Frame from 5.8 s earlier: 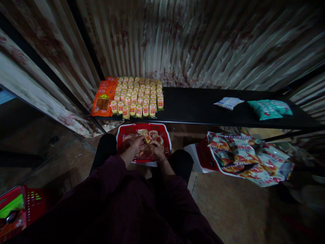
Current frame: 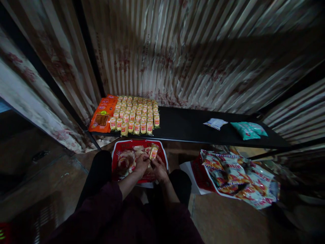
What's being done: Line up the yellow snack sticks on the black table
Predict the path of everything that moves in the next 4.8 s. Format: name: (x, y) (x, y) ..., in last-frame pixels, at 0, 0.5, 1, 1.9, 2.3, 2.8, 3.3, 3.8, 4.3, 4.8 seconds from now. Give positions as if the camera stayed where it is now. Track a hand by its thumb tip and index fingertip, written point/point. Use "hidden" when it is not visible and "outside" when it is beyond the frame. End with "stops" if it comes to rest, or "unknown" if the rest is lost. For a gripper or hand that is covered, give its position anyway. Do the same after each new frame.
yellow snack pack with red label: (153, 152) (157, 151) (158, 151) (163, 137) (163, 129) (160, 124) (158, 125) stops
right hand: (152, 158)/(153, 152) (158, 155)/(155, 153) (159, 153)/(156, 150) (164, 142)/(164, 138) (163, 134)/(164, 132) (161, 129)/(161, 127) stops

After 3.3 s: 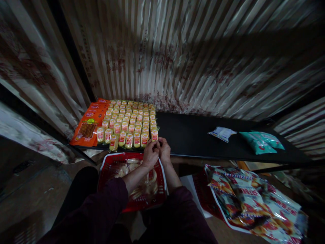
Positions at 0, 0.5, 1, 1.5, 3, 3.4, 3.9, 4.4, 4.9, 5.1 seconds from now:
left hand: (155, 149)/(159, 142) (155, 148)/(157, 141) (156, 148)/(158, 141) (155, 149)/(159, 144) (149, 156)/(154, 153) (143, 159)/(148, 151) (146, 156)/(149, 147) (146, 157)/(149, 147) (146, 156)/(150, 144) (147, 156)/(152, 145)
right hand: (157, 141)/(157, 139) (157, 141)/(158, 137) (157, 141)/(157, 137) (157, 143)/(158, 138) (154, 153)/(154, 146) (153, 151)/(152, 144) (155, 147)/(155, 140) (153, 148)/(150, 142) (155, 141)/(158, 135) (154, 140)/(159, 133)

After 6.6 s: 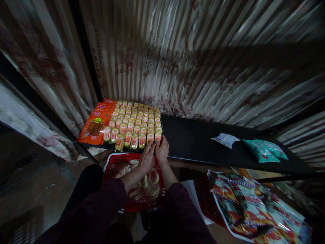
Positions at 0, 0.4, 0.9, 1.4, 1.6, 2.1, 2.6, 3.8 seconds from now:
yellow snack pack with red label: (120, 142) (120, 142) (119, 141) (122, 137) (122, 135) (121, 135) stops
left hand: (151, 156)/(158, 146) (151, 159)/(156, 151) (122, 153)/(123, 144) (123, 147)/(125, 140) (123, 145)/(125, 138) (120, 146)/(125, 141) (121, 147)/(124, 141) (122, 173)/(128, 164)
right hand: (159, 140)/(161, 136) (161, 147)/(164, 141) (142, 152)/(143, 143) (139, 151)/(140, 142) (139, 151)/(140, 142) (140, 150)/(140, 141) (139, 150)/(141, 141) (138, 178)/(138, 168)

